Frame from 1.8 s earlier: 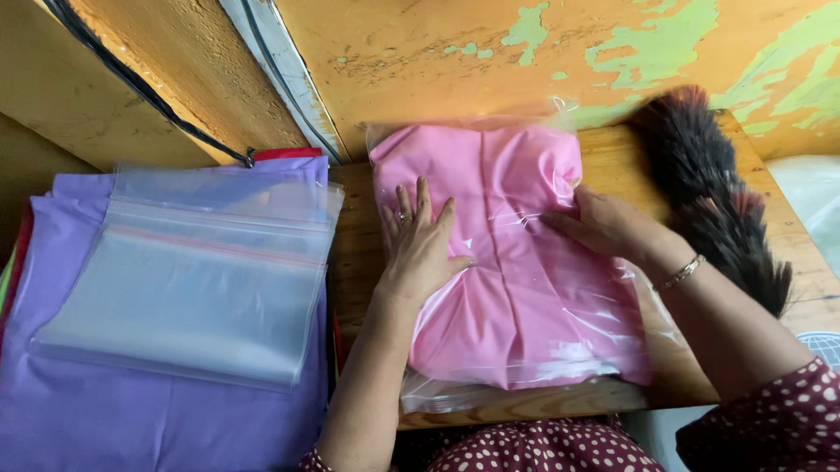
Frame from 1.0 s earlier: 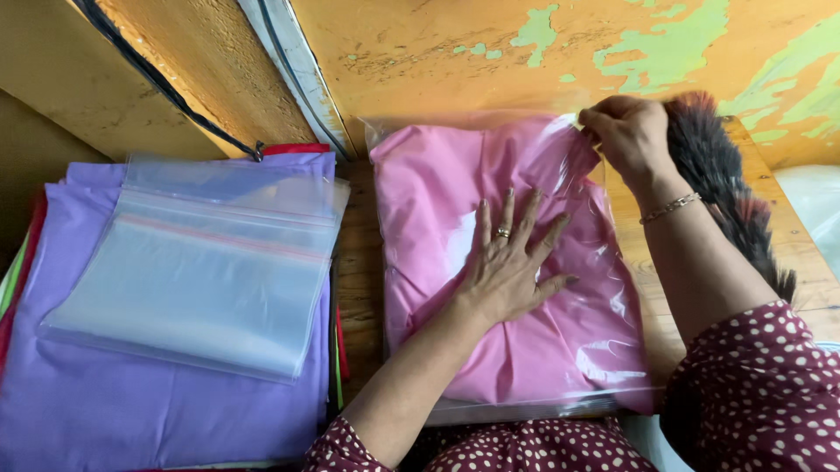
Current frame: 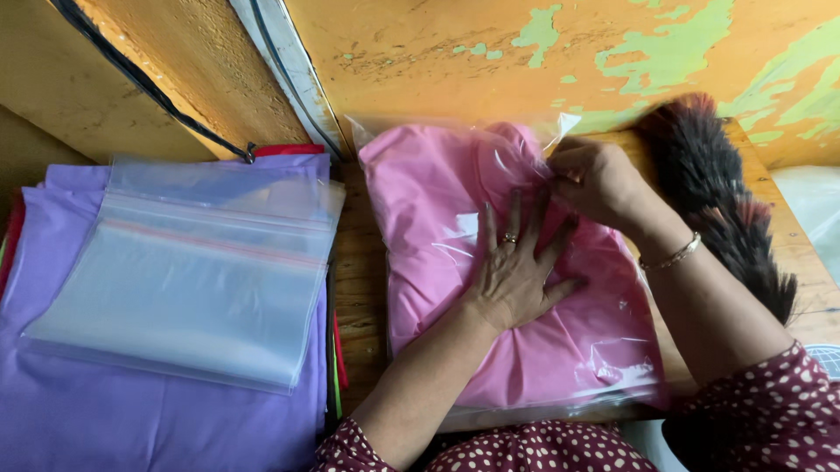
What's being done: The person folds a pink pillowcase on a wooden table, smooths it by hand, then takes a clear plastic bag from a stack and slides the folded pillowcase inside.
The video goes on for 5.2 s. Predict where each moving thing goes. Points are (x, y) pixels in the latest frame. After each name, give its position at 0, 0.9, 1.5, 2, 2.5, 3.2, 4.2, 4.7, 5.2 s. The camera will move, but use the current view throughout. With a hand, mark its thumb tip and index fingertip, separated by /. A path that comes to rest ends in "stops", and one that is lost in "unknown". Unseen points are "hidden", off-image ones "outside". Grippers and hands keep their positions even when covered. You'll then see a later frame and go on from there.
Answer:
pink pillowcase: (509, 266) (512, 268) (512, 268) (516, 266) (511, 266) (503, 259) (502, 243) (505, 250) (501, 228)
left hand: (585, 281)/(575, 217) (582, 275)/(553, 216) (506, 239)/(502, 197) (505, 245)/(490, 203) (488, 253)/(451, 195) (472, 232)/(438, 186) (542, 313)/(516, 244) (526, 277)/(512, 281) (569, 314)/(578, 253)
right hand: (551, 187)/(552, 182) (580, 146)/(598, 154) (529, 228)/(526, 196) (530, 241)/(530, 190) (512, 234)/(515, 179) (504, 354)/(487, 281) (542, 296)/(526, 276) (553, 345)/(563, 337) (526, 352)/(519, 309)

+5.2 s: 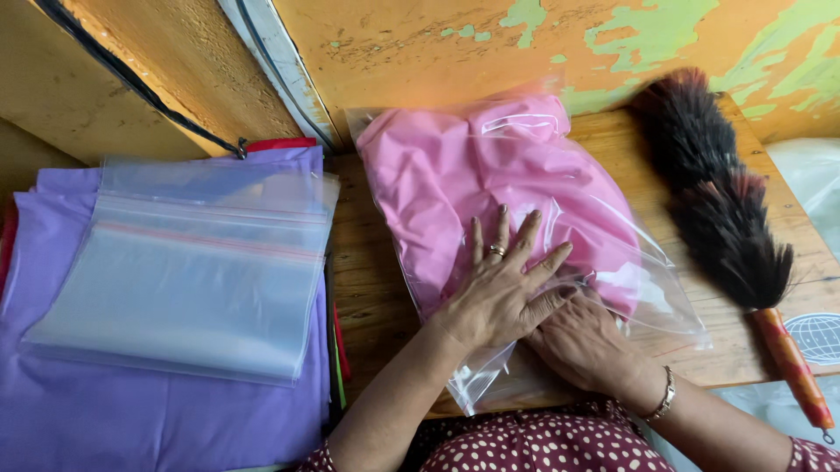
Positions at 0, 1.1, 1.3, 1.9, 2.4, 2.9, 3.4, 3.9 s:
left hand: (565, 293)/(573, 234) (570, 298)/(571, 237) (565, 295)/(564, 230) (549, 333)/(546, 229) (542, 342)/(534, 244) (558, 293)/(548, 253) stops
right hand: (525, 335)/(517, 293) (547, 318)/(532, 293) (532, 315)/(532, 301) (599, 283)/(581, 258) (561, 283)/(556, 255) (527, 205)/(521, 183) (523, 188)/(528, 170) (497, 192)/(492, 177)

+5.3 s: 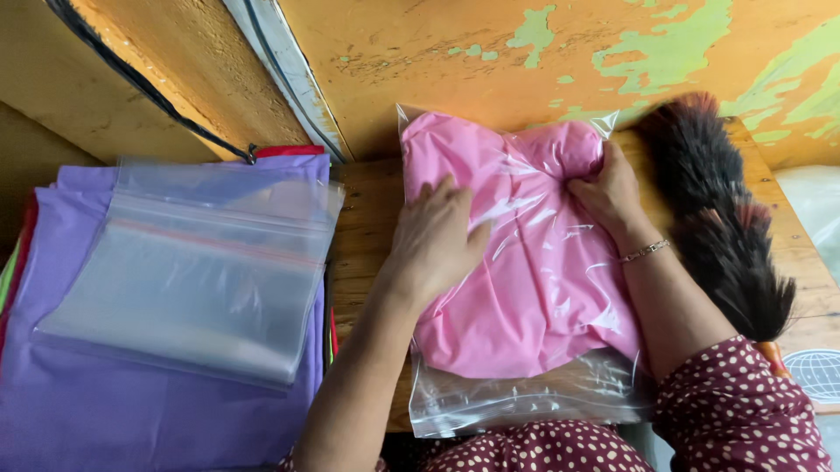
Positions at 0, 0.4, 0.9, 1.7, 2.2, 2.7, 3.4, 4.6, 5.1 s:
pink pillowcase: (518, 249) (527, 253) (529, 260) (529, 263) (530, 257) (519, 251) (521, 251) (532, 262) (533, 258)
left hand: (495, 231)/(476, 207) (505, 181)/(493, 144) (516, 195)/(502, 160) (509, 189)/(488, 163) (450, 166)/(417, 164) (446, 157)/(434, 150) (494, 179)/(486, 149) (516, 202)/(498, 199) (519, 184)/(516, 144)
right hand: (572, 185)/(592, 156) (572, 185)/(587, 153) (541, 163)/(551, 173) (596, 163)/(621, 167) (531, 200)/(535, 176) (519, 208)/(529, 163) (506, 216)/(508, 168) (565, 173)/(580, 166) (560, 188)/(572, 176)

